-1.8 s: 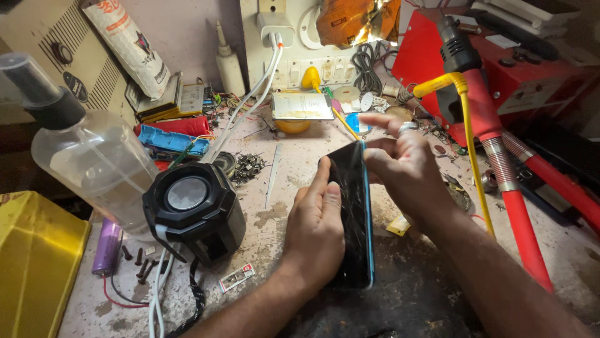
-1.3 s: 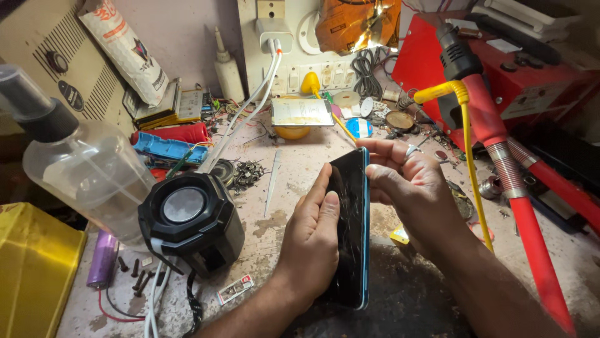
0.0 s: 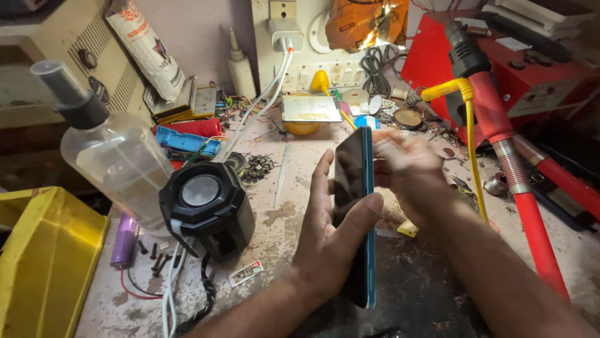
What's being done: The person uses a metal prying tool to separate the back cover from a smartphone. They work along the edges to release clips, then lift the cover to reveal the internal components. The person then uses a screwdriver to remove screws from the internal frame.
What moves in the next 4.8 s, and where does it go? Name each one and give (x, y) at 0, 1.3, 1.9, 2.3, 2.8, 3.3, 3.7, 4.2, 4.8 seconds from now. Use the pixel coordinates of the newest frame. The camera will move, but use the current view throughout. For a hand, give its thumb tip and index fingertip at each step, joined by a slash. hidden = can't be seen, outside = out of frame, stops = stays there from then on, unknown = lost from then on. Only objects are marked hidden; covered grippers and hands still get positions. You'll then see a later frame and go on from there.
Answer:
blue smartphone with cracked black screen: (356, 216) (362, 216) (374, 221) (368, 224) (360, 248) (357, 243) (354, 234) (354, 231) (354, 228)
thin flat metal prying tool: (281, 176) (472, 157) (516, 200) (503, 215) (468, 216) (478, 259) (486, 281) (483, 286) (474, 279)
left hand: (374, 203)/(334, 154) (408, 222)/(350, 176) (421, 240)/(349, 168) (414, 234)/(338, 181) (359, 190)/(346, 200) (399, 214)/(336, 193) (399, 207)/(333, 191) (398, 205)/(329, 191) (403, 207)/(333, 184)
right hand: (373, 139)/(362, 146) (452, 157)/(465, 146) (449, 177)/(467, 180) (438, 180)/(453, 180) (413, 198)/(421, 198) (416, 235)/(421, 235) (415, 264)/(419, 260) (411, 276)/(422, 272) (394, 264)/(408, 264)

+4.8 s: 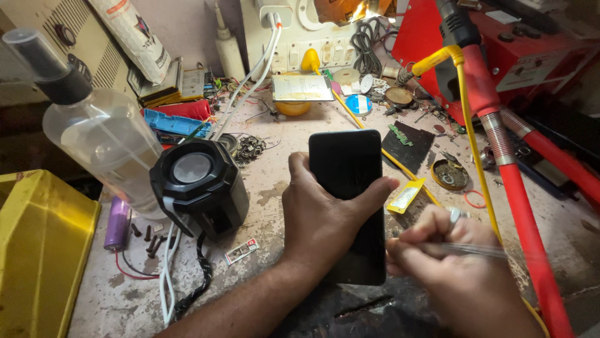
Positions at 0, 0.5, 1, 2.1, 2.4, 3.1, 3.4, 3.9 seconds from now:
blue smartphone with cracked black screen: (348, 207) (344, 206) (340, 193) (333, 152) (337, 155) (366, 170) (369, 172) (367, 179)
thin flat metal prying tool: (464, 250) (452, 296) (463, 251) (426, 249) (445, 260) (485, 205) (489, 182) (486, 204)
left hand: (396, 183)/(326, 165) (389, 182)/(321, 167) (370, 168)/(312, 154) (383, 158)/(328, 143) (392, 163)/(332, 146) (379, 154)/(366, 151) (402, 162)/(369, 141) (355, 93)/(349, 122)
right hand: (387, 241)/(401, 240) (389, 270)/(406, 275) (394, 249)/(401, 246) (390, 203)/(398, 199) (400, 215)/(407, 214) (415, 176)/(425, 171) (417, 148)/(433, 140) (409, 168)/(425, 158)

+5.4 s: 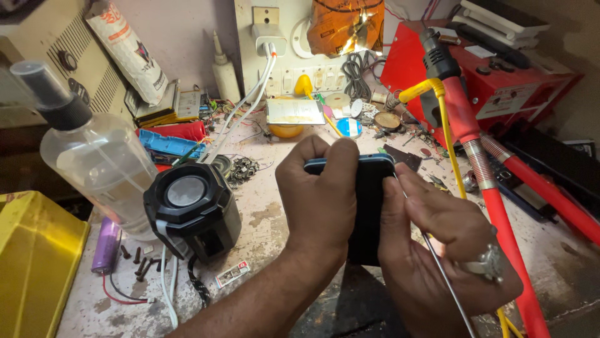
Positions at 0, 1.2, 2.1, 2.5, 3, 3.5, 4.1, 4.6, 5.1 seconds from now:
blue smartphone with cracked black screen: (361, 208) (364, 209) (367, 212) (369, 212) (375, 216) (376, 221) (380, 229) (383, 235) (388, 238)
thin flat metal prying tool: (434, 258) (438, 259) (444, 260) (479, 249) (517, 234) (518, 239) (472, 255) (489, 268) (497, 273)
left hand: (348, 143)/(345, 172) (349, 141)/(341, 179) (351, 142)/(340, 181) (356, 138)/(338, 180) (364, 138)/(346, 178) (365, 142)/(351, 177) (365, 151)/(355, 190) (370, 155)/(358, 192) (376, 162)/(361, 203)
right hand: (388, 187)/(416, 209) (396, 184)/(416, 209) (398, 186)/(424, 213) (400, 172)/(423, 189) (422, 179)/(445, 191) (425, 185)/(448, 195) (411, 184)/(440, 208) (427, 200)/(458, 221) (428, 206)/(456, 228)

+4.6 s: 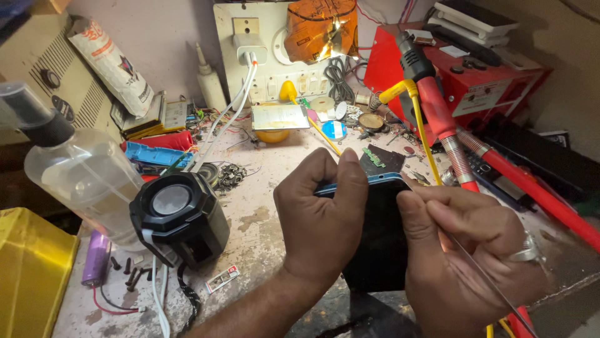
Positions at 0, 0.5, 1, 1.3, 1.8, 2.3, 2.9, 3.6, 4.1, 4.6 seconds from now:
blue smartphone with cracked black screen: (369, 233) (374, 235) (373, 233) (373, 235) (388, 239) (385, 238) (368, 242) (351, 262) (343, 270) (312, 273)
thin flat metal prying tool: (469, 258) (476, 263) (507, 239) (487, 257) (497, 272) (530, 229) (493, 175) hidden hidden (354, 234)
left hand: (352, 156)/(343, 192) (358, 162)/(347, 202) (356, 158)/(344, 198) (357, 159)/(349, 195) (378, 172)/(354, 216) (383, 174)/(359, 215) (359, 152)/(346, 190) (334, 152)/(341, 192) (337, 160)/(327, 201) (345, 223)/(325, 216)
right hand: (408, 197)/(438, 215) (410, 203)/(436, 222) (402, 190)/(424, 183) (423, 210)/(441, 199) (430, 214)/(466, 241) (433, 207)/(458, 212) (440, 180)/(441, 182) (364, 224)/(380, 222) (354, 252)/(350, 217) (364, 232)/(358, 210)

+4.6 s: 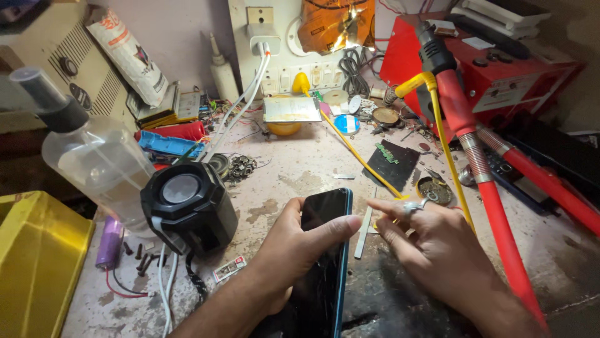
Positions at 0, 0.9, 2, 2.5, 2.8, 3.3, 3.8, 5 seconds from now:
blue smartphone with cracked black screen: (319, 268) (329, 260) (347, 241) (351, 249) (329, 268) (313, 284) (315, 242) (320, 235)
thin flat metal prying tool: (364, 230) (375, 222) (441, 212) (400, 176) (405, 184) (427, 220) (444, 240) (441, 281)
left hand: (354, 219)/(334, 211) (363, 225)/(322, 203) (335, 207)/(309, 192) (329, 198)/(322, 196) (344, 208)/(319, 200) (359, 237)/(353, 198) (353, 266)/(335, 193) (349, 268)/(343, 179)
right hand: (374, 228)/(368, 206) (392, 243)/(395, 230) (397, 197)/(407, 194) (368, 184)/(379, 173) (385, 195)/(384, 194) (404, 227)/(399, 223) (420, 247)/(419, 238) (421, 278)/(414, 265)

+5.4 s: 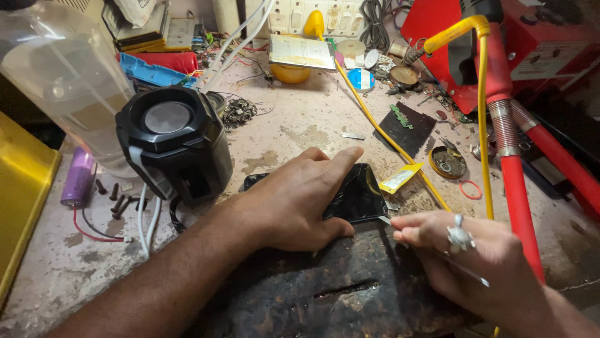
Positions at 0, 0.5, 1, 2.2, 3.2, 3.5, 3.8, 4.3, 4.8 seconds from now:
thin flat metal prying tool: (434, 251) (425, 197) (440, 197) (369, 219) (386, 262) (389, 266) (390, 268) (387, 272) (385, 255)
left hand: (348, 236)/(350, 143) (348, 233)/(356, 150) (347, 236)/(357, 165) (348, 235)/(353, 168) (343, 233)/(343, 176) (344, 233)/(342, 175) (344, 232)/(340, 175) (345, 232)/(335, 177) (340, 232)/(333, 180)
right hand: (423, 250)/(410, 233) (393, 210)/(406, 206) (404, 216)/(402, 207) (399, 228)/(389, 219) (379, 240)/(379, 228) (384, 244)/(381, 229) (386, 242)/(383, 229) (380, 251)/(384, 235) (373, 239)/(382, 227)

